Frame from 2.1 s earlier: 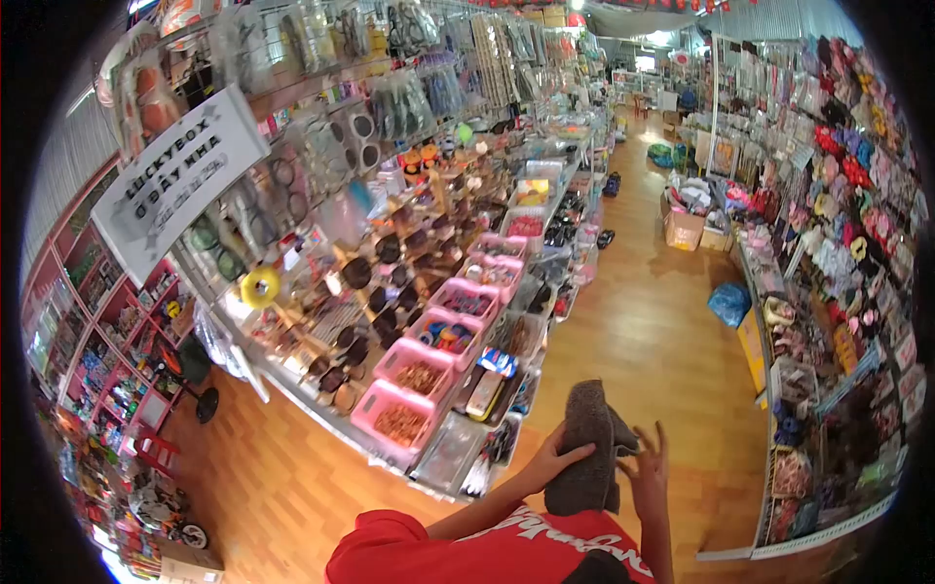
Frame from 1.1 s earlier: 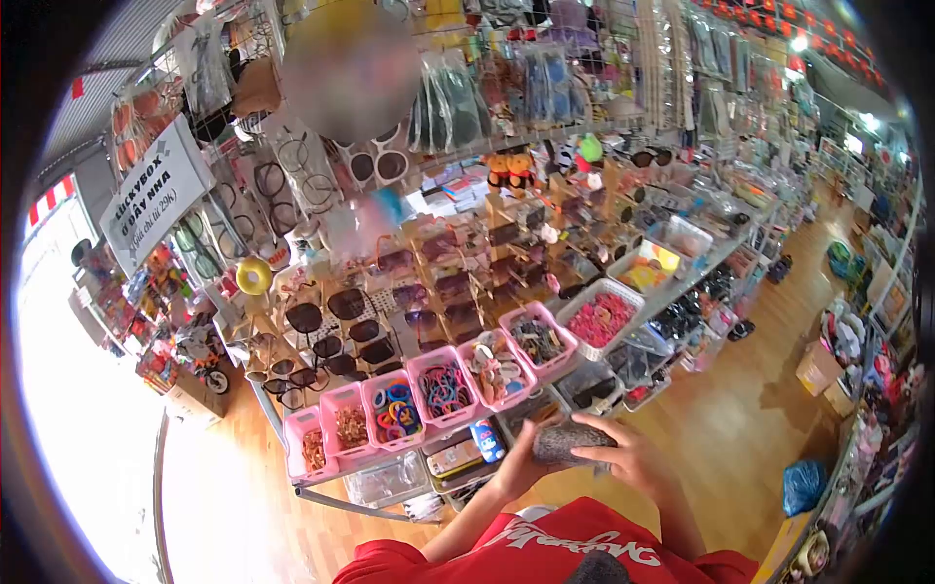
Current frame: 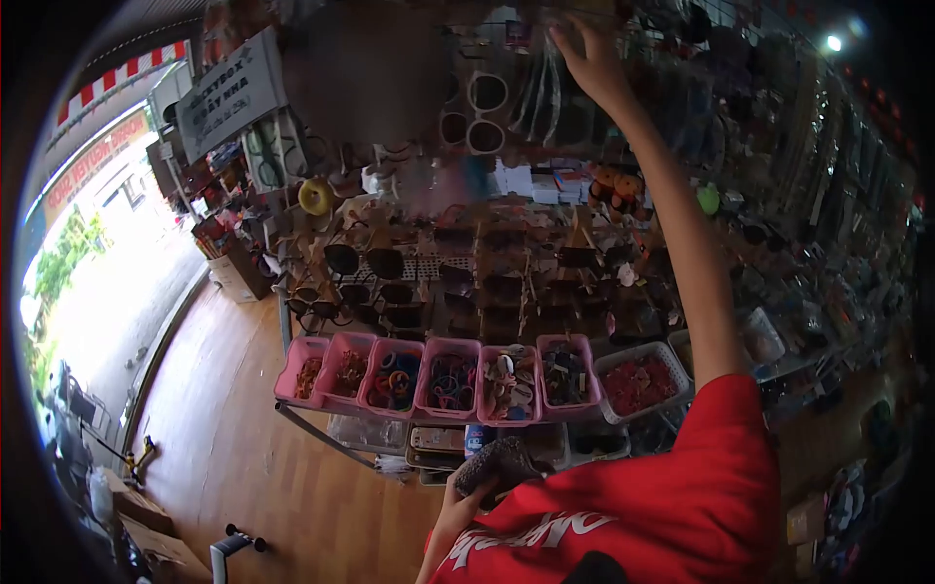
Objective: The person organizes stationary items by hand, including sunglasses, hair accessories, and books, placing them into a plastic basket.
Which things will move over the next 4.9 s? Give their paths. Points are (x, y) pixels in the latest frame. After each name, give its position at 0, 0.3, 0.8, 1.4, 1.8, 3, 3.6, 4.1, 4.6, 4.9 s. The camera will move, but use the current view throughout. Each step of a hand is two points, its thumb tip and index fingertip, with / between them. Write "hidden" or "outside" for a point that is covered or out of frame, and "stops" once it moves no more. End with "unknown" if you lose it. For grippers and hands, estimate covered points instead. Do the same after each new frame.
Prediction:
gray cleaning cloth: (494, 467) (448, 481) (436, 478) (442, 378) (447, 383) (283, 503) (278, 417) (432, 363) (460, 369) hidden
hook of bagged dark sunglasses: (555, 91) (562, 73) (580, 61) (602, 381) (546, 415) (377, 494) (384, 440) (495, 457) (513, 445) hidden
hook of bagged wire-frame eyeglasses: (385, 117) (385, 117) (385, 117) (385, 117) (385, 117) (385, 117) (432, 258) (526, 344) (521, 347) hidden
left hand: (494, 479)/(492, 457) (447, 493)/(441, 476) (438, 486)/(434, 466) (468, 373)/(460, 355) (483, 397)/(477, 343) (272, 503)/(290, 469) (266, 415)/(293, 365) (435, 374)/(475, 335) (453, 375)/(485, 345) unknown
right hand: (565, 29)/(569, 18) (595, 19)/(596, 18) (621, 2)/outside (693, 332)/(662, 323) (605, 375)/(582, 376) (357, 59)/(370, 55) (454, 194)/(443, 190) (554, 358)/(543, 348) (571, 373)/(559, 338) (714, 122)/(720, 103)

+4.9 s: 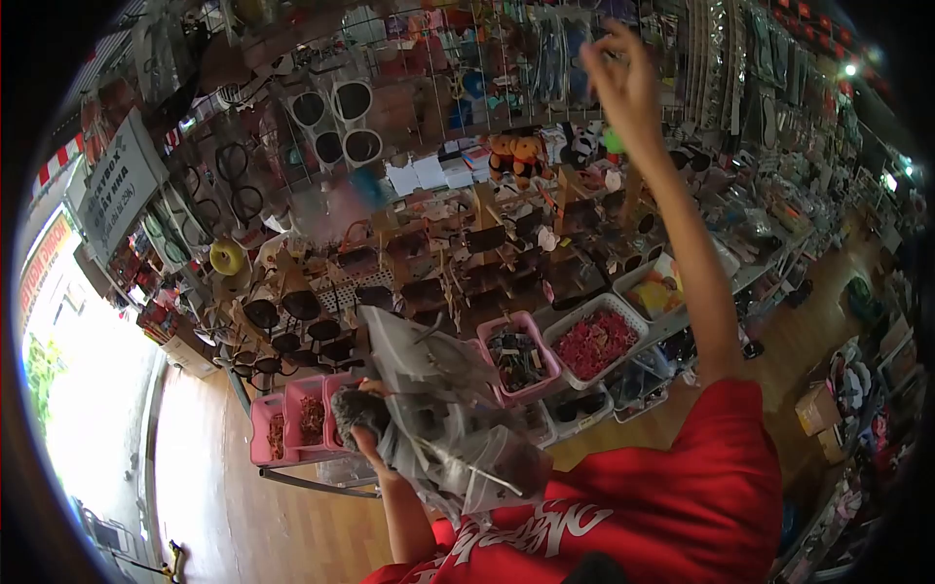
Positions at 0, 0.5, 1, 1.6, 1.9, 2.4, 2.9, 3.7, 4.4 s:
gray cleaning cloth: hidden hidden hidden hidden hidden outside (119, 496) (125, 342) (162, 260)
hook of bagged dark sunglasses: hidden hidden hidden hidden hidden (205, 583) (132, 480) (134, 340) (173, 264)
hook of bagged wire-frame eyeglasses: hidden hidden hidden hidden hidden (201, 569) (134, 476) (144, 330) (181, 260)
hook of bagged bluish sunglasses: (562, 61) (566, 44) (620, 130) (389, 469) (245, 547) (190, 515) (140, 408) (153, 317) (185, 235)
right hand: (590, 56)/(595, 33) outside (695, 95)/(681, 78) (425, 453)/(413, 445) (251, 529)/(244, 522) (186, 493)/(184, 491) (139, 391)/(139, 387) (156, 305)/(159, 302) (188, 232)/(188, 230)

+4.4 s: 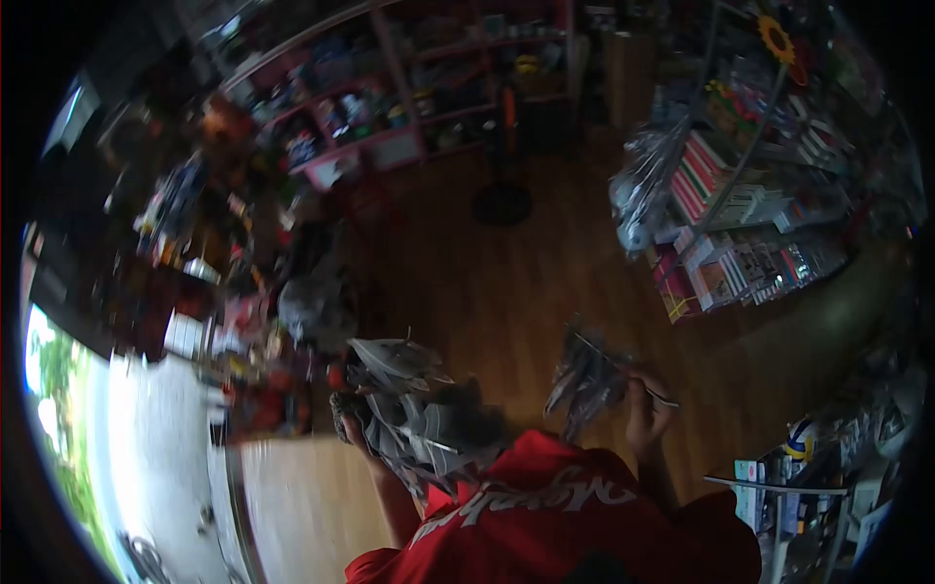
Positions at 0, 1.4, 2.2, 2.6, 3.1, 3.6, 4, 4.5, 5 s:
gray cleaning cloth: (345, 409) hidden (607, 25) (658, 31) (707, 48) (756, 73) (780, 98) (773, 148) hidden
hook of bagged dark sunglasses: (431, 435) (551, 76) (613, 55) (661, 52) (709, 66) (751, 85) (771, 106) (748, 152) (739, 186)
hook of bagged wire-frame eyeglasses: (397, 362) (557, 45) (624, 36) (673, 40) (719, 57) (765, 84) (786, 111) (771, 167) (765, 194)
hook of bagged bluish sunglasses: (589, 380) (608, 33) (671, 32) (702, 36) (742, 55) (770, 69) (778, 94) (760, 136) (746, 162)
left hand: (332, 401)/(347, 377) (533, 38)/(538, 44) (609, 24)/(611, 30) (658, 26)/(660, 33) (707, 44)/(712, 51) (756, 70)/(759, 78) (781, 96)/(782, 105) (758, 147)/(756, 153) (744, 184)/(742, 189)
right hand: (633, 380)/(626, 367) (624, 56)/(623, 54) (678, 52)/(678, 52) (707, 53)/(708, 55) (747, 72)/(747, 73) (770, 85)/(770, 86) (768, 100)/(768, 102) (751, 146)/(752, 148) (742, 172)/(744, 173)

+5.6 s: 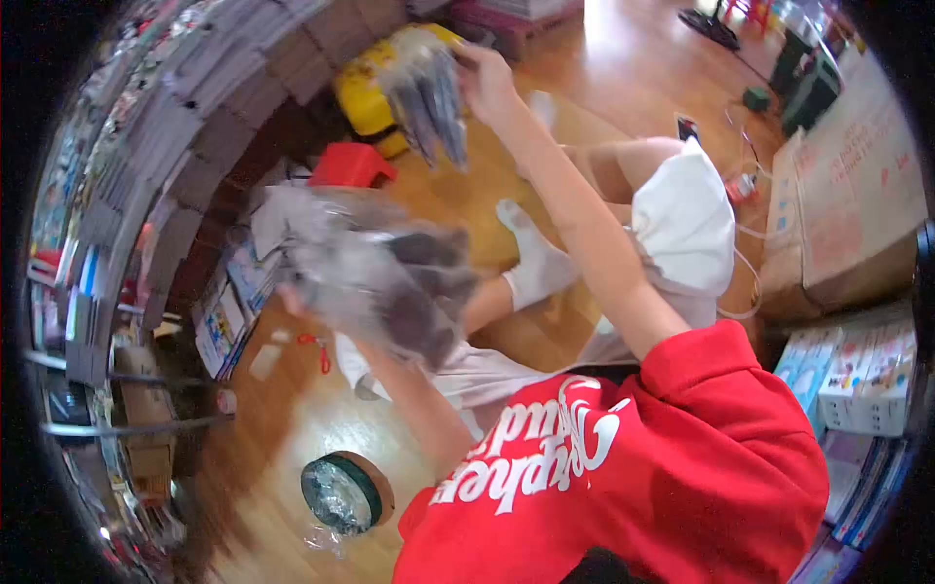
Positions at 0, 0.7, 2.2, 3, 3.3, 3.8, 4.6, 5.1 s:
gray cleaning cloth: hidden (388, 245) (278, 334) (288, 314) (427, 251) (523, 235) (468, 242) (517, 223)
hook of bagged dark sunglasses: (394, 285) (447, 258) (326, 326) (341, 302) stops
hook of bagged wire-frame eyeglasses: (292, 219) (412, 210) hidden hidden hidden hidden hidden hidden
hook of bagged bluish sunglasses: (427, 99) (467, 185) (325, 267) (349, 247) (362, 240) (373, 254) stops
single bagged pair of sunglasses: hidden hidden hidden (391, 265) (404, 271) (404, 271) (456, 260) (487, 236)
left hand: (327, 263)/(340, 249) (389, 235)/(403, 230) (277, 323)/(284, 318) (267, 317)/(276, 308) (405, 254)/(415, 253) (394, 242)/(391, 228) (387, 245)/(385, 238) (309, 384)/(285, 401)
right hand: (457, 41)/(447, 41) (508, 173)/(496, 175) (355, 253)/(343, 257) (396, 230)/(387, 238) (438, 247)/(433, 245) (519, 229)/(506, 224) (438, 228)/(445, 232) (492, 201)/(488, 211)

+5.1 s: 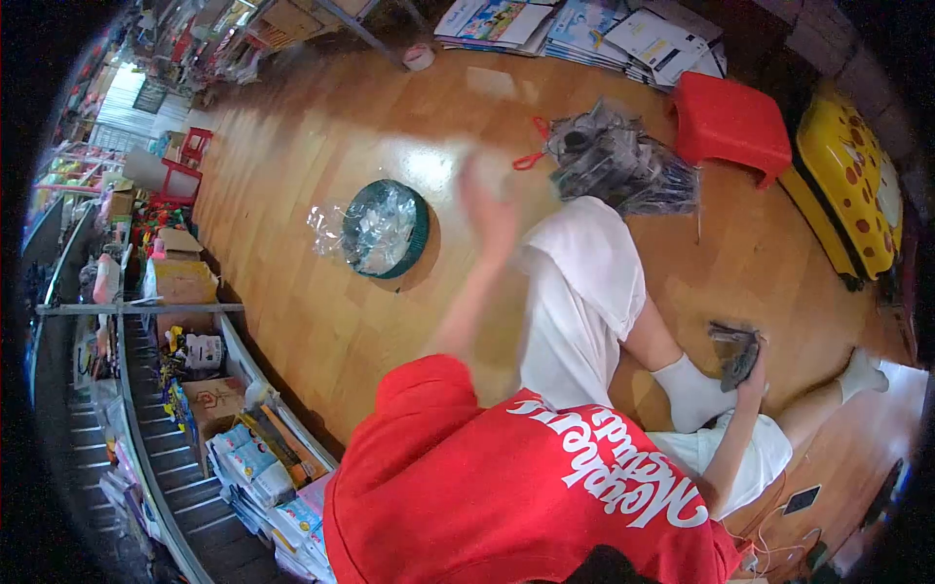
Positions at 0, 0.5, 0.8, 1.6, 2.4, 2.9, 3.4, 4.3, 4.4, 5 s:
gray cleaning cloth: (741, 364) (736, 363) (720, 324) (718, 276) (718, 276) (718, 276) hidden hidden hidden hidden
single bagged pair of sunglasses: (728, 336) (720, 333) (704, 295) hidden (739, 242) (739, 242) hidden hidden hidden hidden
round green plastic basket: (386, 229) (411, 190) (586, 122) (815, 326) (889, 236) (881, 300) hidden hidden hidden hidden
crumpled clear plastic wrappers: (375, 229) (401, 180) (582, 106) (823, 311) (899, 243) (885, 281) hidden hidden hidden hidden
left hand: (512, 180)/(476, 157) (427, 248)/(434, 223) (554, 208)/(592, 192) (710, 330)/(754, 321) (639, 353)/(636, 318) (709, 293)/(695, 258) unknown
right hand: (760, 334)/(750, 326) (754, 341)/(747, 334) (740, 302)/(731, 294) (819, 393)/(821, 374) (904, 292)/(907, 286) (902, 328)/(898, 309) unknown

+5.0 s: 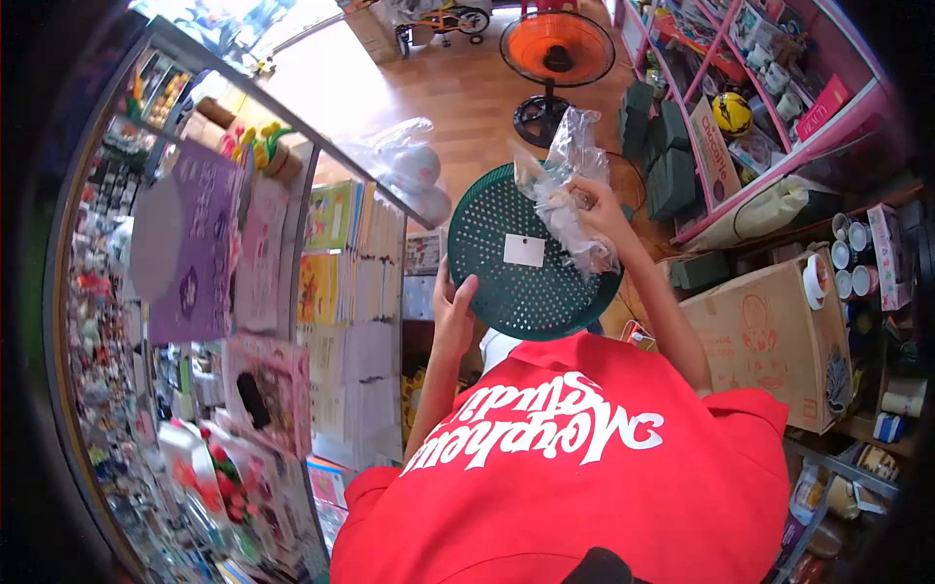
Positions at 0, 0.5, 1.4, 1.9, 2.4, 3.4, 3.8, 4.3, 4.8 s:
round green plastic basket: (535, 251) (519, 146) (467, 25) (405, 22) (355, 28) (267, 58) (235, 61) (201, 87) (170, 137)
crumpled clear plastic wrappers: (573, 197) (578, 112) outside (410, 21) (379, 32) (262, 45) (234, 65) (198, 93) (170, 120)
left hand: (473, 277)/(461, 247) (461, 147)/(458, 136) (434, 35)/(426, 37) (383, 29)/(380, 37) (339, 36)/(337, 45) (264, 64)/(258, 73) (234, 64)/(229, 74) (200, 89)/(196, 99) (169, 140)/(166, 149)
right hand: (567, 209)/(562, 194) (562, 113)/(562, 104) outside (436, 27)/(413, 21) (392, 36)/(378, 34) (269, 34)/(268, 38) (235, 65)/(229, 65) (203, 93)/(195, 91) (169, 119)/(169, 122)

